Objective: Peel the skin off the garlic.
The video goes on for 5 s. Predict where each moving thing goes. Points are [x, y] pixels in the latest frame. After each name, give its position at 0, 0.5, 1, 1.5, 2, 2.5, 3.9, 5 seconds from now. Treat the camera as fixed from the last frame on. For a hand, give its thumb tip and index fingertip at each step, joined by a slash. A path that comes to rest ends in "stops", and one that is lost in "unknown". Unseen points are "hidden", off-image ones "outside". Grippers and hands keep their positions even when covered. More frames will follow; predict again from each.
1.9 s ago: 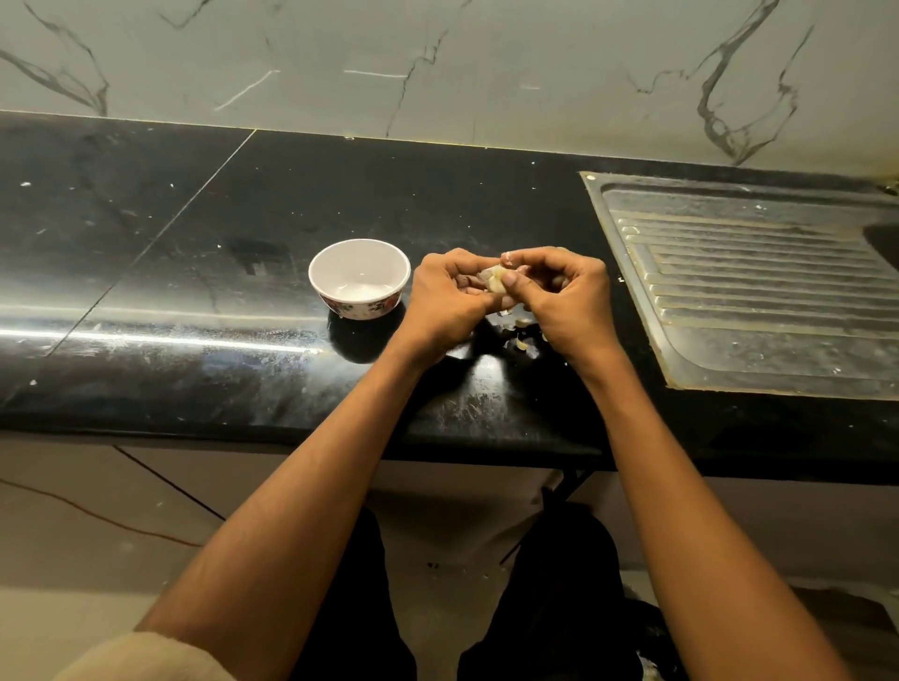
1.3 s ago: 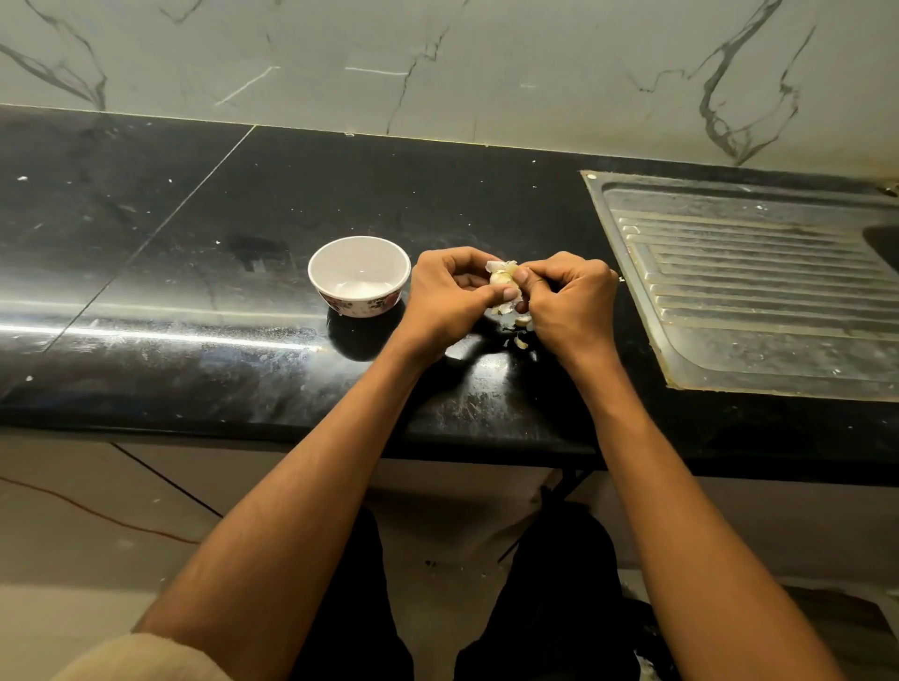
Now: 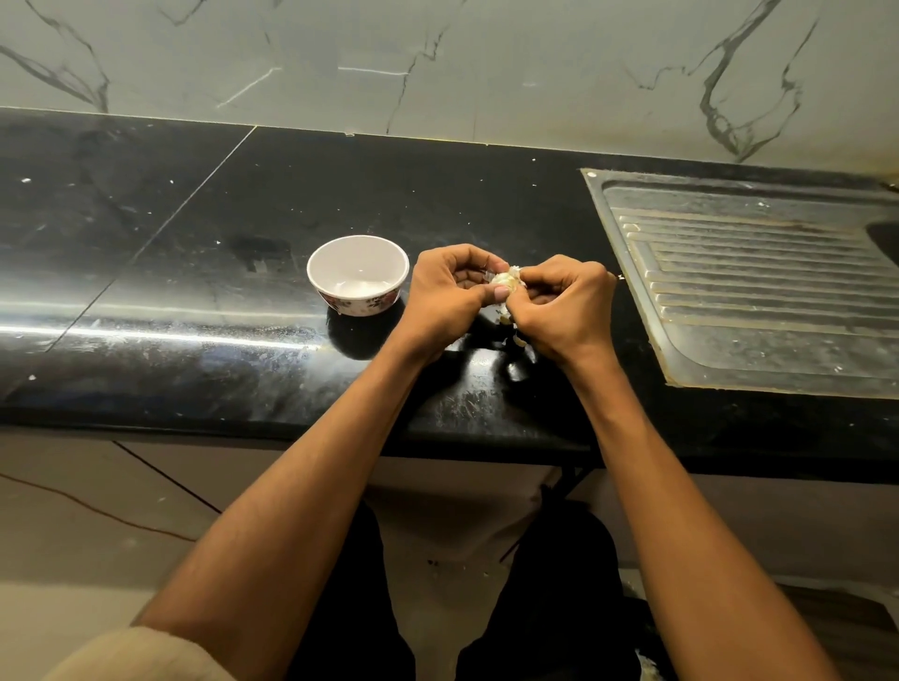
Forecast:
garlic bulb: [506, 284] [503, 269] [504, 277] [507, 272] [501, 276] [505, 271] [503, 272] [547, 261]
left hand: [502, 298]/[502, 275] [511, 281]/[505, 263] [507, 290]/[513, 265] [506, 290]/[504, 272] [492, 257]/[491, 281] [501, 264]/[505, 252] [491, 263]/[503, 255] [476, 315]/[519, 294]
right hand: [504, 280]/[509, 272] [515, 265]/[516, 254] [501, 273]/[507, 253] [509, 264]/[511, 261] [507, 262]/[502, 271] [510, 257]/[501, 270] [495, 266]/[496, 283] [550, 248]/[539, 282]

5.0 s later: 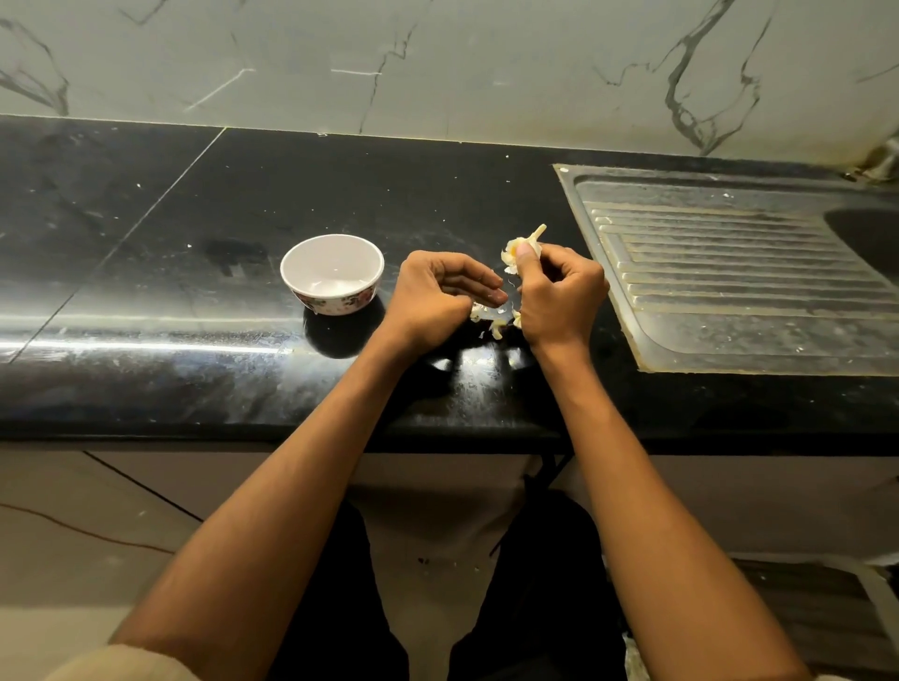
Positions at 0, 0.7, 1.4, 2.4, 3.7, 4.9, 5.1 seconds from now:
garlic bulb: [520, 254] [485, 260] [485, 263] [487, 260] [473, 264] stops
left hand: [453, 310]/[494, 287] [490, 279]/[477, 258] [478, 256]/[473, 264] [476, 262]/[471, 270] [478, 272]/[486, 260] [464, 257]/[483, 268] [471, 259]/[480, 257]
right hand: [522, 242]/[513, 276] [488, 254]/[480, 239] [489, 253]/[485, 252] [483, 256]/[491, 257] [486, 255]/[499, 300] [502, 239]/[500, 283] [505, 225]/[505, 277]

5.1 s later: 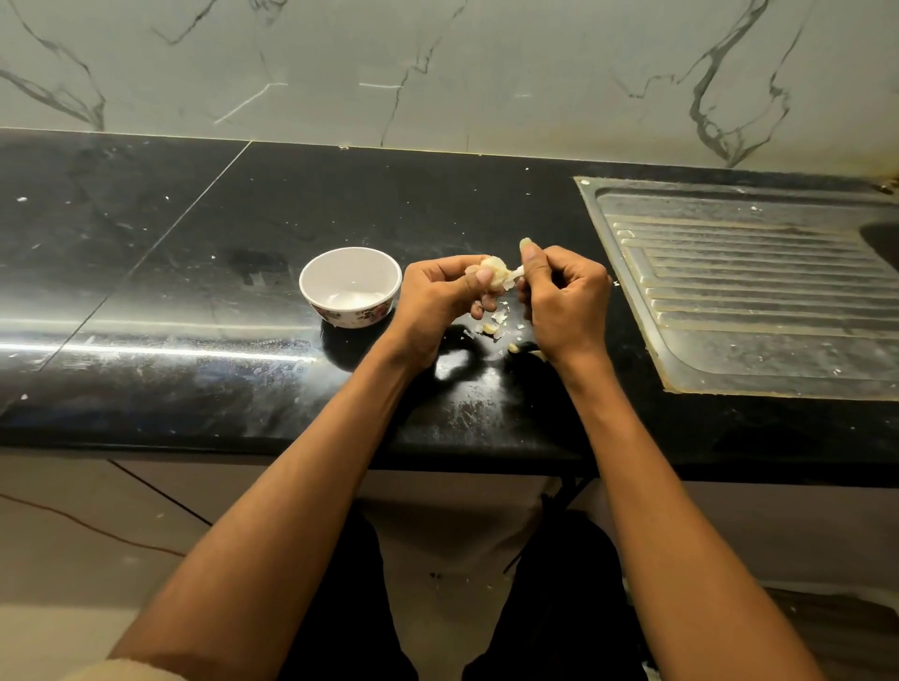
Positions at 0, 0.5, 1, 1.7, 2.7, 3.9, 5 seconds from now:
left hand: [491, 274]/[501, 272] [484, 276]/[488, 271] [493, 278]/[478, 261] [501, 287]/[481, 276] [503, 294]/[504, 277] [499, 286]/[502, 284] [495, 290]/[498, 278]
right hand: [527, 240]/[526, 292] [524, 257]/[529, 271] [513, 274]/[513, 271] [494, 280]/[501, 266] [514, 273]/[509, 259] [504, 283]/[503, 274] [517, 274]/[514, 260]

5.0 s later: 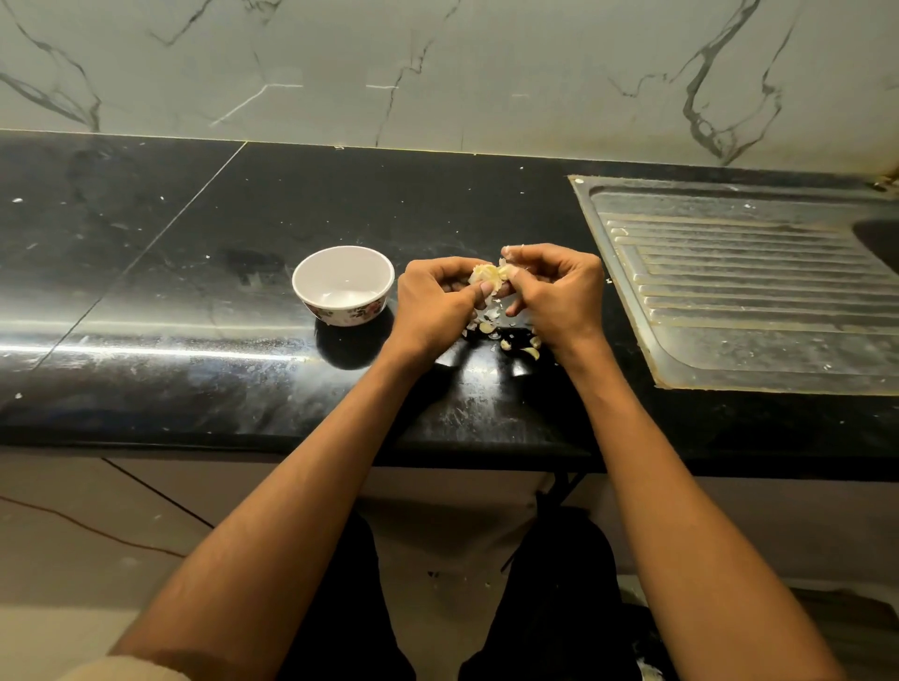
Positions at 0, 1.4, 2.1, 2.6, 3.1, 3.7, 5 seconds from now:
right hand: [509, 272]/[506, 258] [512, 290]/[508, 275] [514, 308]/[493, 297] [541, 286]/[510, 284] [561, 323]/[537, 303] [560, 316]/[547, 290] [544, 351]/[531, 340]

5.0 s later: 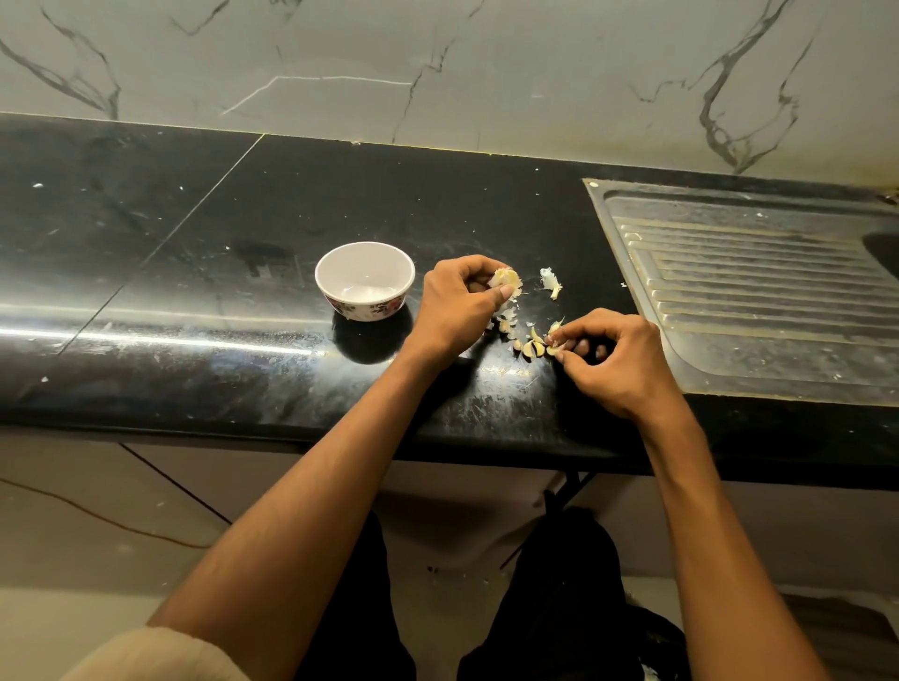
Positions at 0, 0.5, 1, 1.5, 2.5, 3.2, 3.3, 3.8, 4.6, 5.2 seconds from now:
left hand: [504, 290]/[507, 280] [505, 290]/[508, 279] [506, 290]/[508, 278] [505, 290]/[508, 278] [505, 288]/[508, 277] [496, 274]/[505, 257] [498, 275]/[505, 259] [502, 288]/[502, 277] [501, 288]/[506, 284] [494, 278]/[506, 276]
right hand: [560, 352]/[548, 340] [559, 355]/[550, 346] [561, 352]/[561, 349] [561, 344]/[562, 341] [586, 326]/[573, 305] [550, 271]/[540, 250] [534, 264]/[531, 250] [514, 276]/[515, 262] [506, 285]/[509, 276] [500, 283]/[505, 272]

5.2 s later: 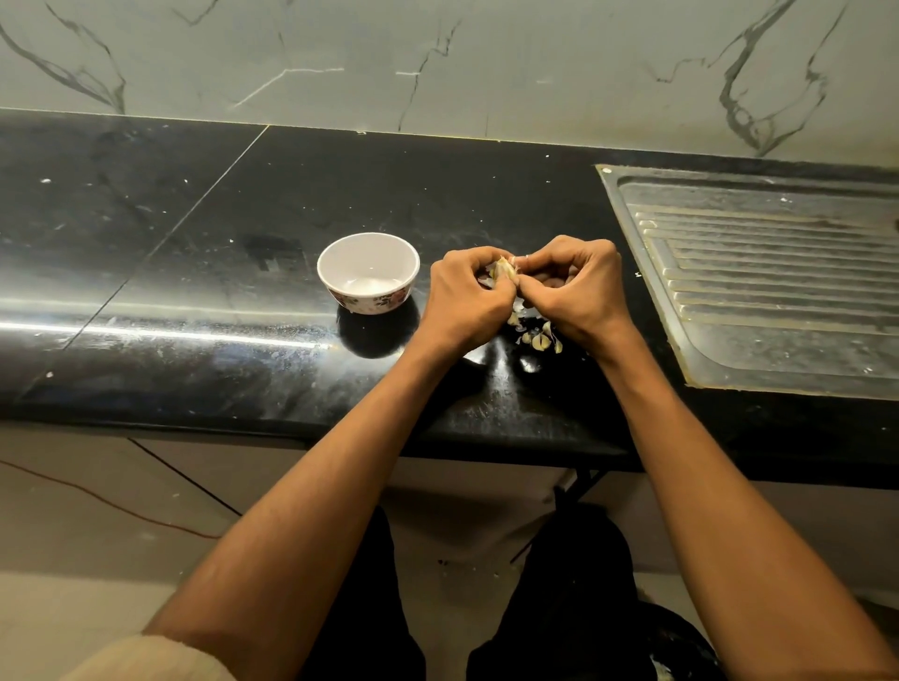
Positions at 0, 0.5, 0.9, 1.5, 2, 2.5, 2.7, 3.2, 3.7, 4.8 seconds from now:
left hand: [501, 269]/[514, 267] [507, 279]/[520, 278] [510, 281]/[518, 264] [514, 285]/[521, 268] [498, 267]/[509, 263] [495, 261]/[513, 259] [492, 263]/[510, 261] [499, 262]/[520, 253] [504, 261]/[507, 259] [505, 294]/[505, 231]
right hand: [508, 274]/[513, 262] [509, 280]/[511, 267] [519, 271]/[519, 261] [535, 271]/[524, 259] [540, 263]/[539, 254] [550, 295]/[531, 311] [549, 290]/[553, 313] [543, 273]/[529, 284] [506, 280]/[524, 253] [517, 280]/[524, 273]

